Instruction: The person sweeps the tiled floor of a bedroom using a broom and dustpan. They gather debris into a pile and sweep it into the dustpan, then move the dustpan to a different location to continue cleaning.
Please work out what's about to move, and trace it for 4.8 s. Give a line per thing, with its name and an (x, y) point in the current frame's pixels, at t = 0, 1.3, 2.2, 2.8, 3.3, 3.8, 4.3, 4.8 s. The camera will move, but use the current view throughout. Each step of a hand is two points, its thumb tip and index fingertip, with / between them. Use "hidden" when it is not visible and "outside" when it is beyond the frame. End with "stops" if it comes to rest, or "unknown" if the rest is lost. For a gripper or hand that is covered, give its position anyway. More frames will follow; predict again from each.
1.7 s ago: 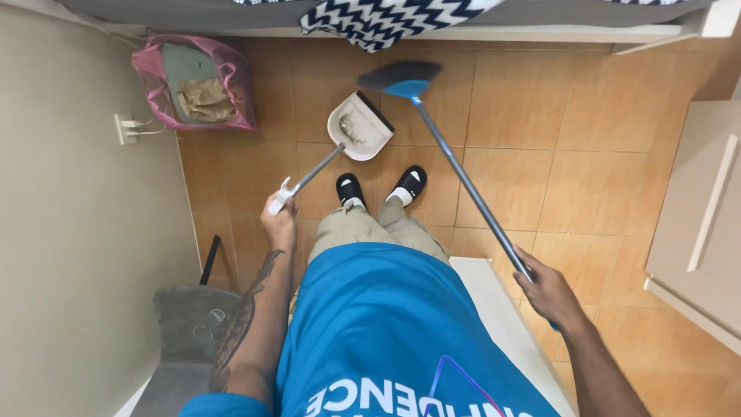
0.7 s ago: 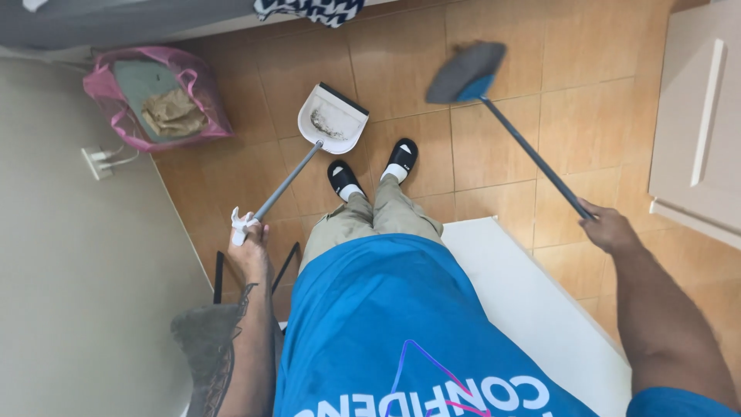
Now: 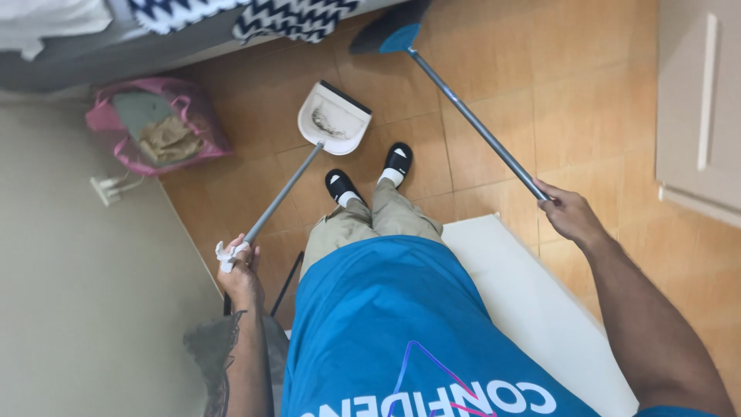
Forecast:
blue and grey broom: (459, 107) (498, 173) (592, 204) (667, 181) (579, 211) (669, 211) (527, 218) (611, 182)
white long-handled dustpan: (330, 125) (299, 186) (435, 170) (533, 158) (535, 151) (521, 130) (504, 123) (460, 121)
left hand: (243, 247)/(240, 239) (232, 293)/(226, 283) unknown
right hand: (542, 204)/(538, 182) (556, 248)/(553, 228) (621, 282)/(611, 258) (669, 269)/(662, 245) (562, 290)/(562, 272) (637, 247)/(630, 239) (537, 309)/(530, 291) (566, 244)/(564, 242)

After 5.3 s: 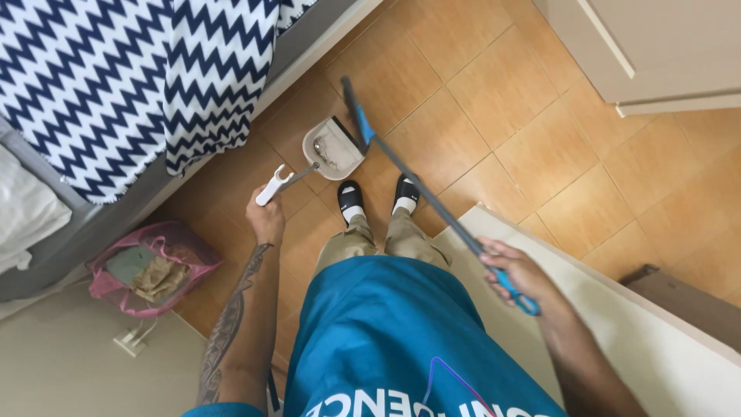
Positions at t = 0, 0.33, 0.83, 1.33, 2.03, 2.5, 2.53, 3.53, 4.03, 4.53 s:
blue and grey broom: (421, 189) (479, 91) (361, 187) (410, 89) (344, 193) (474, 106) (474, 105) (275, 293) (234, 381) (265, 267)
white long-handled dustpan: (328, 154) (300, 152) (274, 155) (243, 171) (224, 212) (247, 270) (249, 274) outside outside (185, 397)
left hand: (275, 191)/(273, 186) (241, 201)/(240, 196) (225, 191)/(223, 187) (194, 221)/(191, 215) (211, 268)/(207, 262) (263, 341)/(257, 340) (265, 346)/(259, 344) outside outside outside
right hand: (487, 259)/(479, 236) (505, 148)/(499, 140) (419, 238)/(413, 218) (441, 143)/(438, 140) (440, 216)/(435, 205) (525, 125)/(522, 121) (521, 124)/(520, 121) (351, 289)/(329, 278) (279, 341)/(269, 340) (331, 256)/(319, 245)

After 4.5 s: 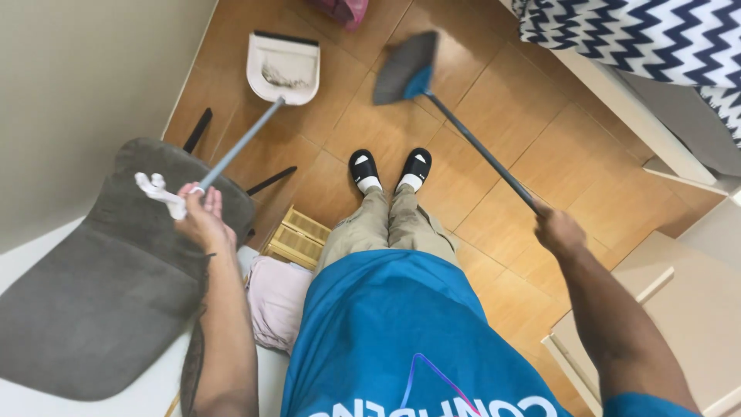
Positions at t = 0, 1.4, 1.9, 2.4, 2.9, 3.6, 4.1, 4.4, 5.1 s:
blue and grey broom: (469, 136) (608, 224) (593, 229) (603, 168) (594, 250) (539, 316) (522, 235) (525, 258) (498, 237)
white long-handled dustpan: (282, 75) (532, 129) (582, 146) (549, 159) (550, 160) (559, 149) (568, 152) (561, 145) (540, 146)
left hand: (196, 193)/(193, 185) (432, 155)/(430, 146) (478, 157)/(479, 149) (468, 161)/(466, 153) (469, 153)/(469, 143) (523, 105)/(529, 100) (545, 120)/(548, 115) (535, 102)/(539, 99) (521, 66)/(532, 73)
right hand: (536, 221)/(533, 200) (576, 287)/(575, 279) (554, 323)/(561, 311) (580, 244)/(581, 231) (555, 293)/(556, 288) (495, 345)/(497, 338) (479, 274)/(484, 271) (487, 346)/(486, 328) (459, 267)/(457, 260)

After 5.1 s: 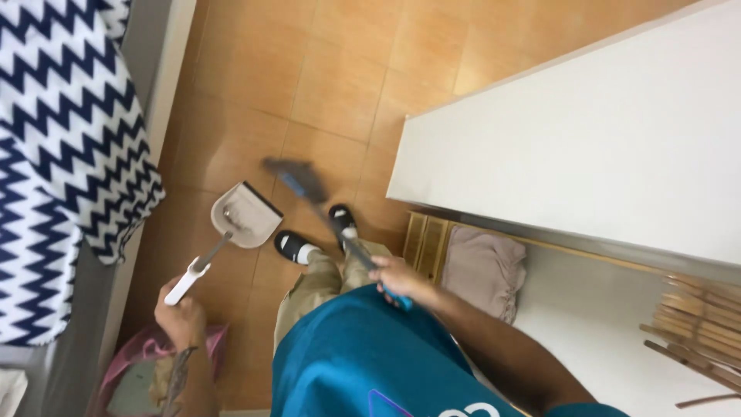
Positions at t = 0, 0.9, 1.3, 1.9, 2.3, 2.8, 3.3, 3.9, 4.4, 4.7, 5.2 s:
blue and grey broom: (338, 232) (295, 156) (277, 259) (254, 207) (293, 249) (367, 185) (276, 272) (252, 144) (231, 315) (300, 359) (294, 347)
white long-handled dustpan: (241, 220) (196, 274) (187, 284) (184, 311) (184, 316) (204, 328) (200, 355) (238, 380) (277, 380) (300, 404) outside
left hand: (183, 299)/(184, 282) (177, 365)/(171, 364) (164, 384)/(154, 381) (182, 395)/(177, 392) (189, 406)/(183, 404) (216, 408)/(208, 404) (225, 415)/(216, 409) (306, 415)/(298, 416) (318, 400)/(314, 404) (314, 401)/(311, 406) (332, 416)/outside
right hand: (376, 274)/(372, 259) (335, 192)/(335, 192) (361, 264)/(348, 244) (317, 224)/(314, 218) (378, 254)/(364, 239) (401, 199)/(401, 203) (344, 248)/(337, 242) (293, 138)/(298, 141) (285, 290)/(287, 286) (325, 320)/(313, 307) (340, 320)/(326, 304)

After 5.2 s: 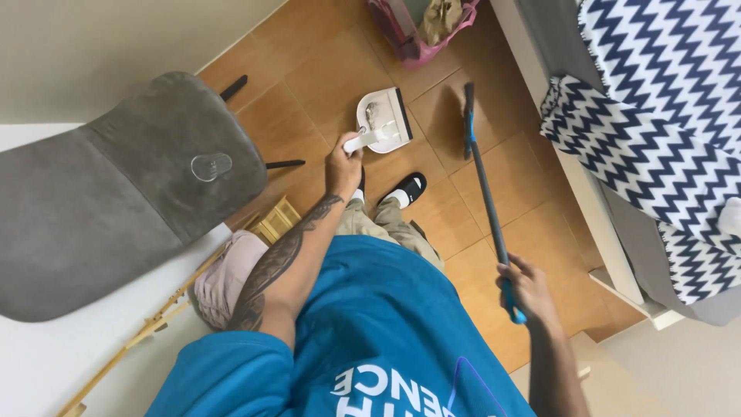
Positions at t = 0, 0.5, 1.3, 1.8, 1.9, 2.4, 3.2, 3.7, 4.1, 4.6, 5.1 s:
blue and grey broom: (487, 197) (443, 179) (369, 149) (414, 113) (410, 100) (363, 112) (355, 233) (368, 258) (366, 220) (401, 286) (437, 336)
white long-handled dustpan: (380, 124) (324, 124) (294, 124) (298, 137) (303, 142) (333, 193) (362, 286) (368, 296) (371, 304) (415, 340) (456, 383)
left hand: (360, 144)/(357, 135) (294, 166)/(290, 158) (274, 170)/(270, 164) (288, 194)/(281, 187) (298, 198)/(290, 193) (354, 247)/(346, 246) (372, 298)/(364, 300) (375, 301)/(358, 311) (395, 327)/(386, 330) (452, 382)/(444, 389) outside
right hand: (501, 265)/(503, 254) (473, 246)/(471, 233) (402, 192)/(401, 171) (456, 164)/(446, 176) (442, 130)/(431, 147) (372, 171)/(368, 158) (362, 296)/(355, 286) (376, 317)/(372, 309) (381, 273)/(372, 268) (414, 367)/(407, 363) outside/(449, 413)

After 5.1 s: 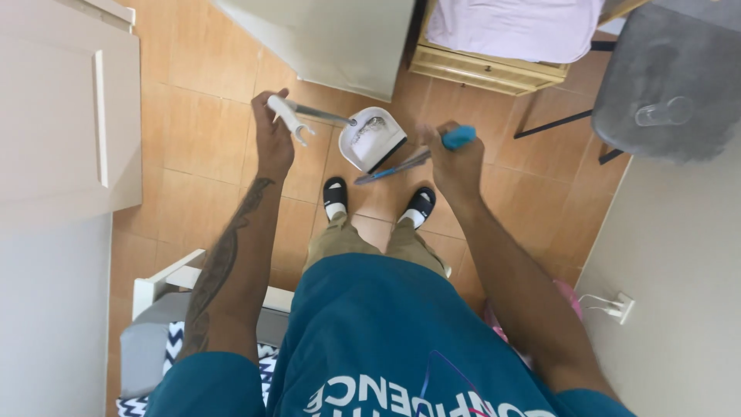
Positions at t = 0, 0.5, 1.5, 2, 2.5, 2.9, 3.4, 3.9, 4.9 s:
blue and grey broom: (415, 160) (336, 106) (339, 100) (336, 93) stops
white long-handled dustpan: (368, 137) (289, 103) (323, 118) stops
left hand: (285, 115)/(279, 96) (282, 72)/(284, 50) (244, 88)/(237, 73) (230, 164)/(230, 160) (294, 182)/(297, 179) (374, 191)/(374, 189) (492, 219)/(484, 214) (550, 183)/(540, 183) (713, 129)/(722, 82)
right hand: (423, 128)/(428, 141) (307, 27)/(322, 41) (325, 16)/(338, 22) (307, 21)/(333, 17) (369, 145)/(376, 147) (474, 270)/(469, 266) (543, 265)/(538, 261) (579, 252)/(572, 249) (694, 147)/(715, 134)

